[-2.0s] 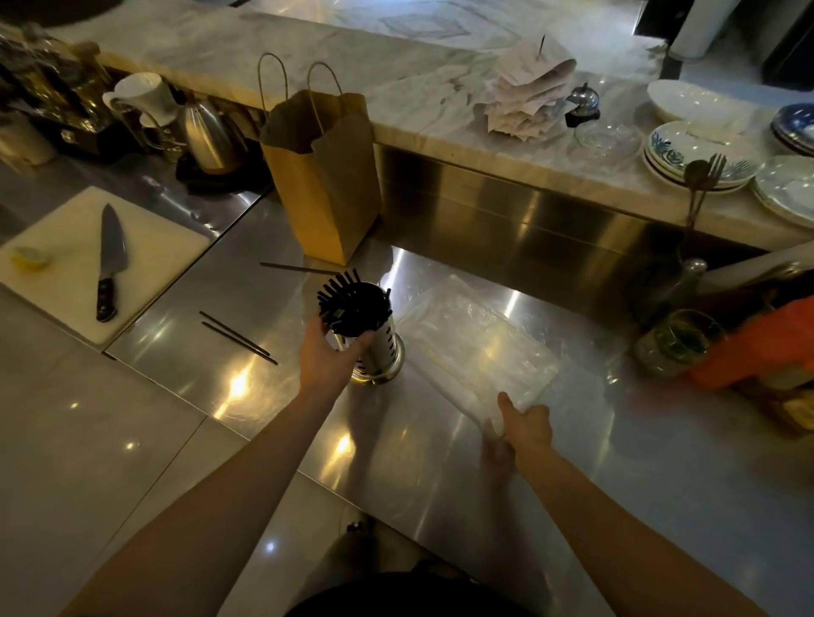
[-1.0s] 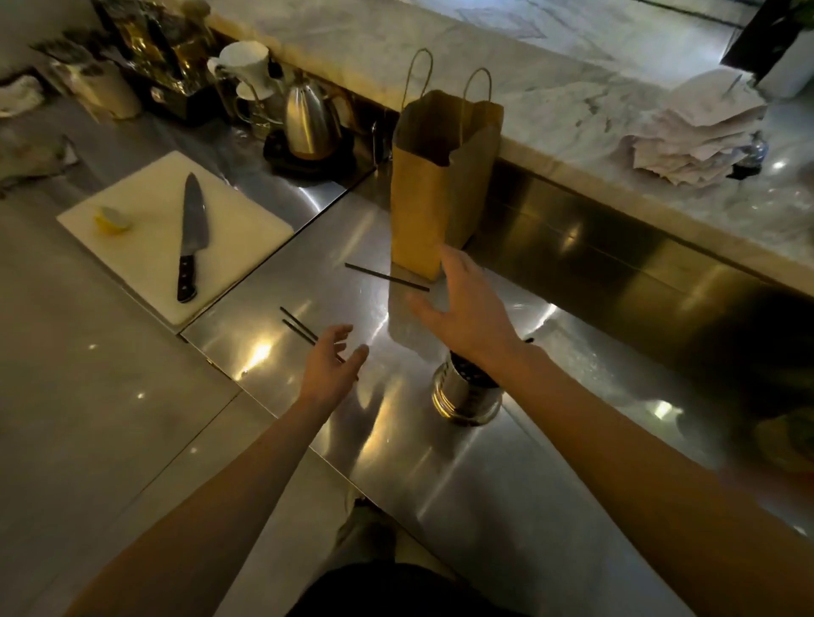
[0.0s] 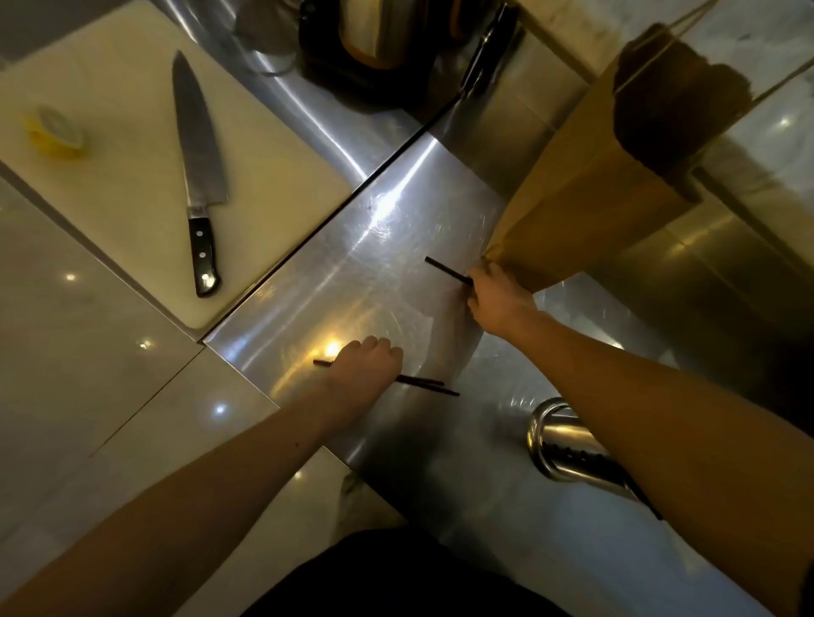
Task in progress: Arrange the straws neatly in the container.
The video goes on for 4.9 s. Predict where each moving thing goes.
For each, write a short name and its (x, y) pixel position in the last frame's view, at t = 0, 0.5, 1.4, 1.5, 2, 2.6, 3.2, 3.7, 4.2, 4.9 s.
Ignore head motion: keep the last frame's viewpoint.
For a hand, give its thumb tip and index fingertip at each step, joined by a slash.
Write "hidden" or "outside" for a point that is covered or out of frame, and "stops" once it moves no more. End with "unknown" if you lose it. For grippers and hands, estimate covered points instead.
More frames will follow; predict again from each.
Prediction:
pair of black straws: (388, 378) (391, 329) (556, 379) (583, 393) (682, 414) (729, 438) (738, 437) hidden hidden hidden
single black straw: (468, 281) (458, 310) (608, 409) (653, 434) (800, 508) outside (800, 488) hidden hidden hidden
left hand: (384, 361)/(391, 350) (389, 337)/(387, 338) (638, 450)/(636, 427) (685, 486)/(691, 457) outside outside (690, 533)/(698, 404) (653, 497)/(672, 403) (648, 484)/(668, 414) (642, 482)/(662, 447)
right hand: (470, 291)/(474, 276) (460, 307)/(458, 309) (656, 433)/(653, 425) (707, 469)/(706, 462) outside outside outside (711, 475)/(693, 455) (687, 477)/(686, 457) (661, 527)/(708, 468)

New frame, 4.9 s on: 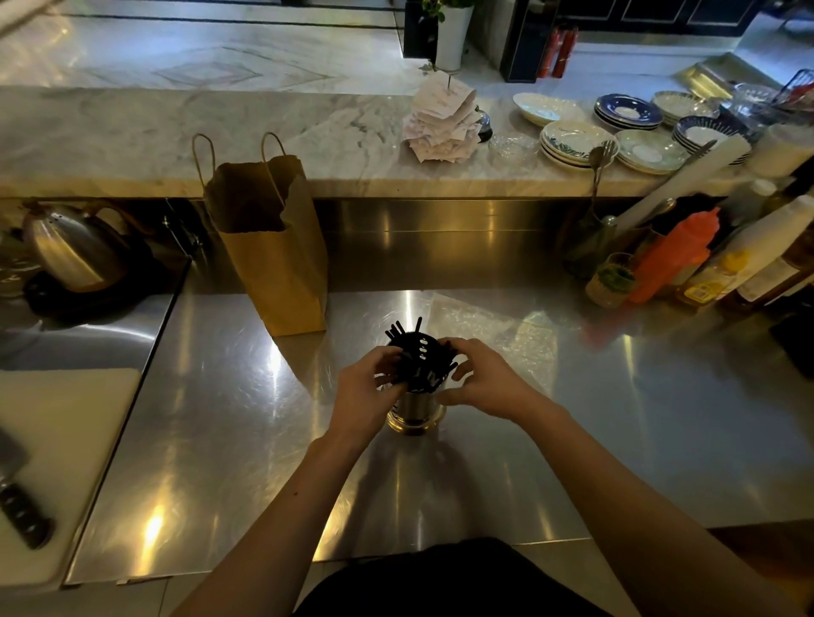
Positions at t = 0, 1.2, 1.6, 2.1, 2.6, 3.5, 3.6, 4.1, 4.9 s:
bundle of black straws: (420, 359) (436, 296) (432, 246) (399, 341) (385, 365) (370, 402) (369, 402) (375, 394) (379, 399)
left hand: (410, 381)/(403, 352) (455, 312)/(432, 261) (445, 261)/(456, 274) (421, 333)/(438, 359) (410, 358)/(433, 361) (398, 402)/(423, 401) (399, 403)/(423, 403) (404, 395)/(429, 395) (410, 396)/(436, 397)
right hand: (436, 396)/(437, 341) (439, 255)/(442, 253) (438, 202)/(443, 175) (426, 289)/(417, 274) (410, 307)/(401, 306) (395, 349)/(392, 334) (394, 352)/(394, 331) (405, 342)/(418, 324) (410, 340)/(410, 325)

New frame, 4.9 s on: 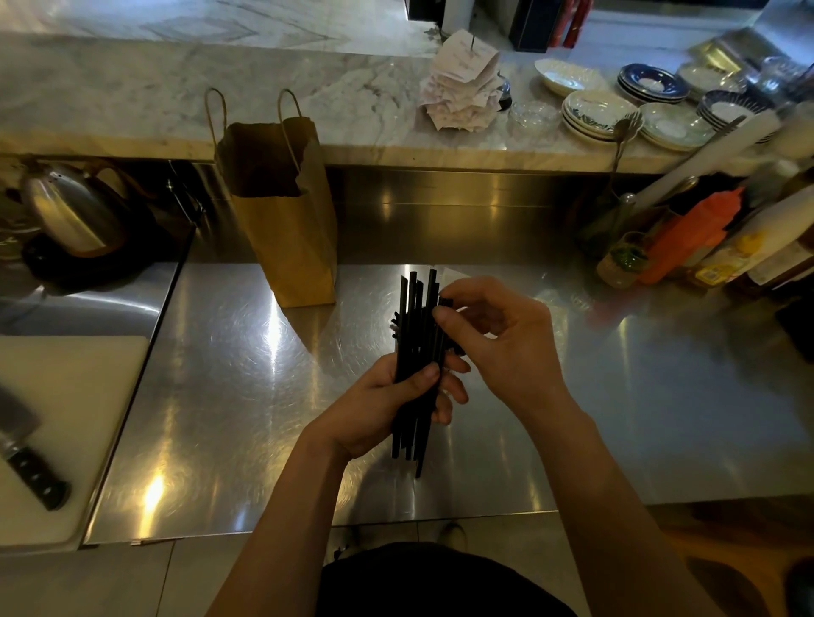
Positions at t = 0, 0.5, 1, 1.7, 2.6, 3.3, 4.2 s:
bundle of black straws: (417, 369) (400, 361) (393, 328) (423, 347) (430, 354) (403, 333) (379, 330)
left hand: (437, 368)/(464, 370) (422, 356)/(450, 344) (410, 310)/(426, 286) (438, 345)/(464, 348) (442, 352)/(467, 356) (407, 312)/(423, 305) (373, 307)/(386, 290)
right hand: (441, 311)/(442, 296) (597, 254)/(598, 236) (464, 353)/(465, 344) (439, 260)/(428, 216) (523, 210)/(511, 194) (525, 312)/(531, 298) (457, 368)/(454, 353)

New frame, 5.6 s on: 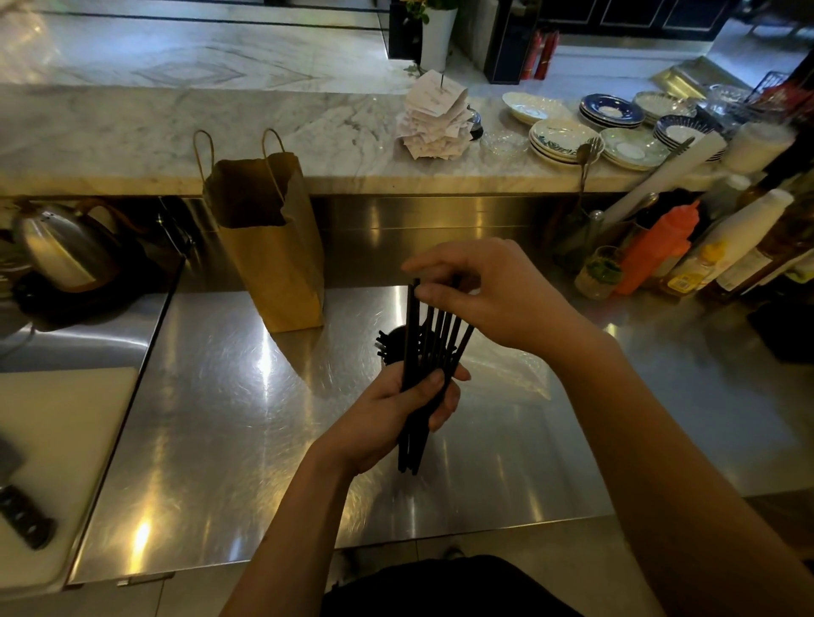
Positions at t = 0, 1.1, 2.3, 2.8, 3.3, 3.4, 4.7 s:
bundle of black straws: (422, 375) (361, 334) (429, 271) (421, 312) (415, 329) (416, 329) (391, 300)
left hand: (440, 370)/(467, 377) (365, 317)/(378, 303) (438, 288)/(452, 285) (422, 334)/(421, 311) (401, 350)/(373, 322) (401, 352)/(379, 327) (383, 242)/(391, 222)
right hand: (422, 286)/(408, 271) (410, 388)/(415, 390) (419, 236)/(406, 241) (413, 279)/(398, 282) (413, 308)/(404, 299) (411, 311)/(407, 299) (387, 285)/(377, 286)

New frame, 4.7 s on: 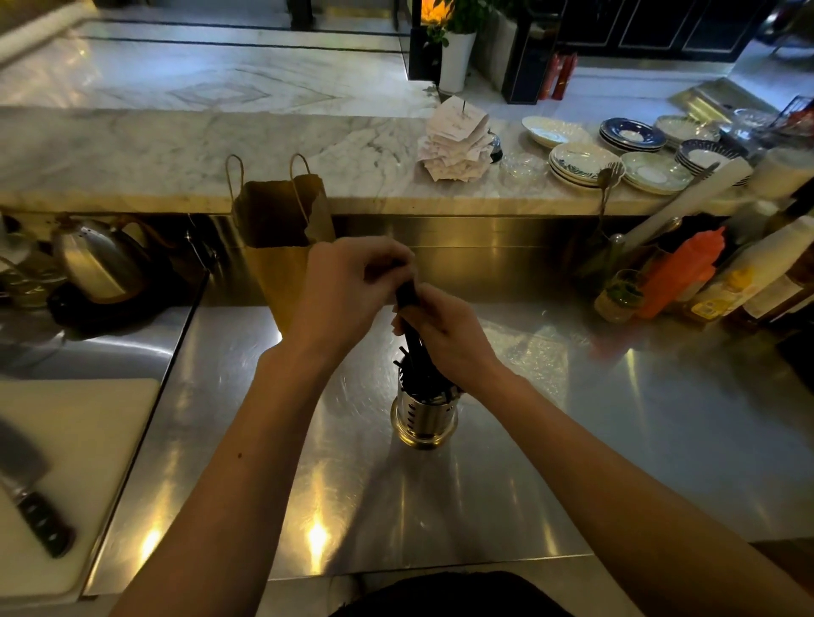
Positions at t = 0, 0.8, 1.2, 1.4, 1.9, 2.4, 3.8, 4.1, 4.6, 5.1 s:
bundle of black straws: (412, 324) (419, 356) (421, 366) (424, 371) (418, 392) (427, 402) (416, 330) (414, 344) (424, 354) (421, 355)
left hand: (407, 268)/(414, 249) (419, 300)/(406, 257) (422, 312)/(414, 271) (421, 314)/(413, 282) (404, 334)/(390, 304) (390, 339)/(373, 308) (402, 281)/(393, 254) (403, 307)/(399, 284) (414, 330)/(415, 311) (408, 332)/(408, 313)
right hand: (407, 309)/(398, 310) (418, 332)/(400, 335) (428, 338)/(411, 331) (436, 335)/(418, 327) (539, 288)/(545, 290) (459, 390)/(460, 379) (437, 325)/(428, 312) (468, 328)/(458, 317) (464, 380)/(455, 359) (465, 381)/(455, 363)

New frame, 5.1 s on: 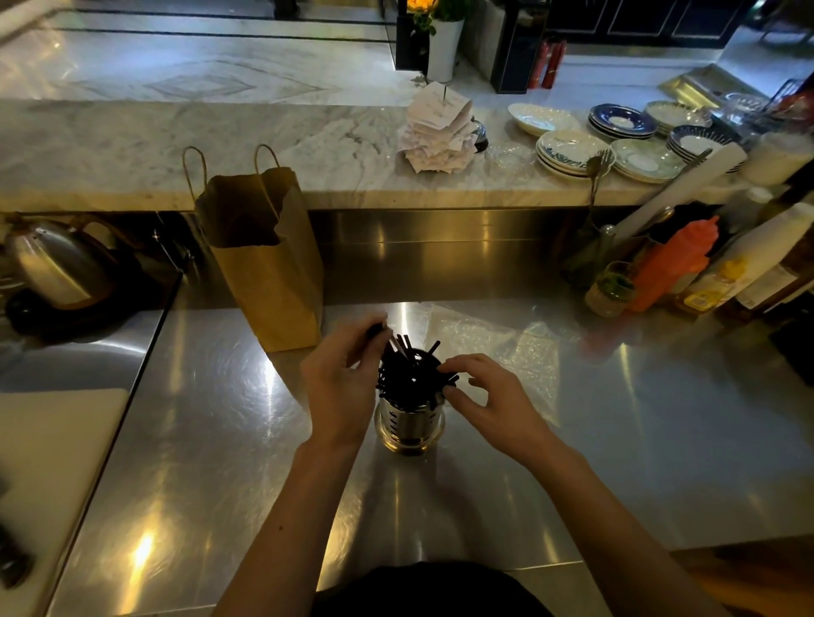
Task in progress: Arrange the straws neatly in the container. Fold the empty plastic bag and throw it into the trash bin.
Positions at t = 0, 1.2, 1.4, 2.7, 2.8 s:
perforated metal straw container: (410, 417) (410, 417) (410, 417) (423, 415) (427, 413)
bundle of black straws: (398, 363) (413, 372) (414, 373) (424, 374) (425, 371)
left hand: (384, 338)/(382, 318) (392, 359)/(400, 347) (390, 358)/(399, 344) (438, 405)/(413, 372) (462, 410)/(447, 387)
right hand: (447, 388)/(436, 369) (432, 394)/(439, 360) (441, 379)/(444, 365) (489, 377)/(494, 353) (498, 367)/(505, 341)

